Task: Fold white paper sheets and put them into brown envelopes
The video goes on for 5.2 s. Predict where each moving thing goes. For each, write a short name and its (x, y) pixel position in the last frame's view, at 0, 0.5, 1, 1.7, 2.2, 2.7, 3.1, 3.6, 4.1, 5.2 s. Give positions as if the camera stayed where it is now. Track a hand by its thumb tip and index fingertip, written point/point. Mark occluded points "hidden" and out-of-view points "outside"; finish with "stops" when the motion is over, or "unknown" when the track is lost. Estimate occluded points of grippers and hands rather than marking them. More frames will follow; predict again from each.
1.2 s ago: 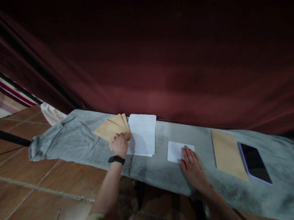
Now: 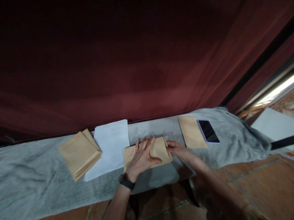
folded white paper sheet: (154, 144) (154, 144) (154, 144) (154, 144) (154, 144) (154, 144) (154, 144) (158, 148) (157, 151) (164, 149)
brown envelope: (148, 154) (152, 155) (151, 155) (152, 155) (156, 152) (157, 153) (155, 151) (125, 143) (126, 145) (135, 150)
left hand: (159, 161)/(154, 138) (161, 164)/(159, 140) (160, 161)/(158, 139) (161, 161)/(160, 141) (157, 165)/(155, 141) (154, 164)/(156, 143) (153, 159)/(155, 140) (129, 150)/(122, 133) (128, 153)/(123, 134) (135, 161)/(134, 139)
right hand: (164, 151)/(161, 150) (166, 145)/(166, 144) (169, 143)/(167, 144) (164, 147)/(161, 147) (169, 141)/(165, 144) (168, 144)/(166, 146) (170, 138)/(165, 144) (163, 144)/(159, 138) (161, 146)/(159, 141) (168, 142)/(167, 136)

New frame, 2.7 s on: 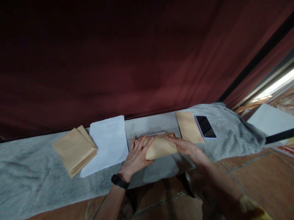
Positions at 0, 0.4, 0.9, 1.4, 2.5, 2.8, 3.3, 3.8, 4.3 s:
folded white paper sheet: (150, 140) (150, 140) (154, 144) (154, 147) (161, 145) (164, 138) (159, 128) (161, 132) (158, 132)
brown envelope: (154, 149) (151, 147) (121, 140) (122, 141) (131, 146) (132, 146) (131, 143) (134, 143) (141, 141)
left hand: (151, 159)/(153, 138) (150, 155)/(152, 136) (126, 146)/(118, 129) (125, 149)/(119, 130) (132, 157)/(131, 135) (132, 157)/(131, 136) (133, 153)/(130, 133) (134, 152)/(132, 132) (141, 151)/(140, 131)
right hand: (165, 139)/(163, 142) (167, 134)/(162, 139) (160, 140)/(156, 134) (158, 142)/(156, 137) (165, 138)/(165, 132) (172, 133)/(173, 134) (168, 131)/(169, 133) (169, 135)/(171, 138) (158, 139)/(157, 143)

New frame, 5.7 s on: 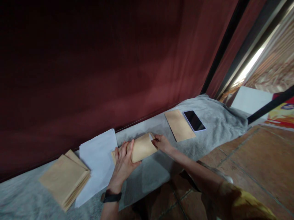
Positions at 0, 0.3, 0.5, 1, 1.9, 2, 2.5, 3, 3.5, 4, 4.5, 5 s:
brown envelope: (136, 150) (138, 137) (137, 137) (141, 146) (145, 150) (146, 149) (145, 148) (144, 150) (144, 148) (144, 147) (143, 148) (145, 147)
left hand: (138, 158)/(133, 141) (131, 148)/(119, 141) (132, 148)/(129, 146) (143, 156)/(142, 150) (150, 143)/(148, 135) (150, 140)/(148, 132) (153, 146)/(152, 138) (161, 167)/(160, 155) (156, 167)/(161, 160) (153, 165)/(158, 157) (152, 165)/(153, 157) (149, 169)/(150, 160)

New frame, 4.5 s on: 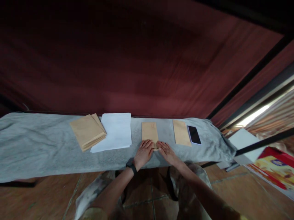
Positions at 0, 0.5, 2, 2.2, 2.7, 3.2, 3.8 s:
left hand: (152, 150)/(155, 145) (149, 151)/(152, 146) (149, 151)/(151, 145) (149, 151)/(151, 145) (155, 134)/(155, 128) (155, 138)/(156, 133) (150, 148)/(153, 145)
right hand: (159, 150)/(156, 144) (153, 133)/(152, 128) (161, 151)/(157, 147) stops

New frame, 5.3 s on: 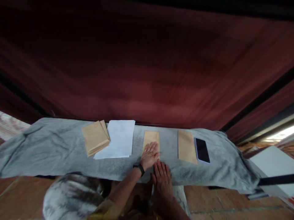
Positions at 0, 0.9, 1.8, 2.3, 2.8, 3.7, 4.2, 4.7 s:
brown envelope: (151, 146) (157, 140) (156, 150) stops
left hand: (157, 154)/(158, 146) (156, 158)/(156, 149) (150, 163)/(152, 156) (166, 145)/(165, 137) (163, 153)/(163, 145) (160, 180)/(165, 170) (160, 181)/(163, 170) (158, 183)/(161, 170)
right hand: (153, 174)/(154, 164) (156, 164)/(154, 159) (161, 173)/(159, 164) (158, 174)/(158, 162) (159, 174)/(158, 163) (158, 142)/(159, 134) (161, 161)/(160, 151) (162, 179)/(161, 166)

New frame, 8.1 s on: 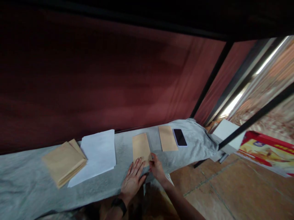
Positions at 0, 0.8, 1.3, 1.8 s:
brown envelope: (142, 149) (167, 138) stops
left hand: (143, 175)/(145, 163) (143, 174)/(143, 162) (138, 170)/(137, 161) (115, 168)/(113, 163)
right hand: (151, 161)/(149, 154) (176, 147)/(177, 146) (174, 152)/(178, 146) (162, 161)/(160, 154)

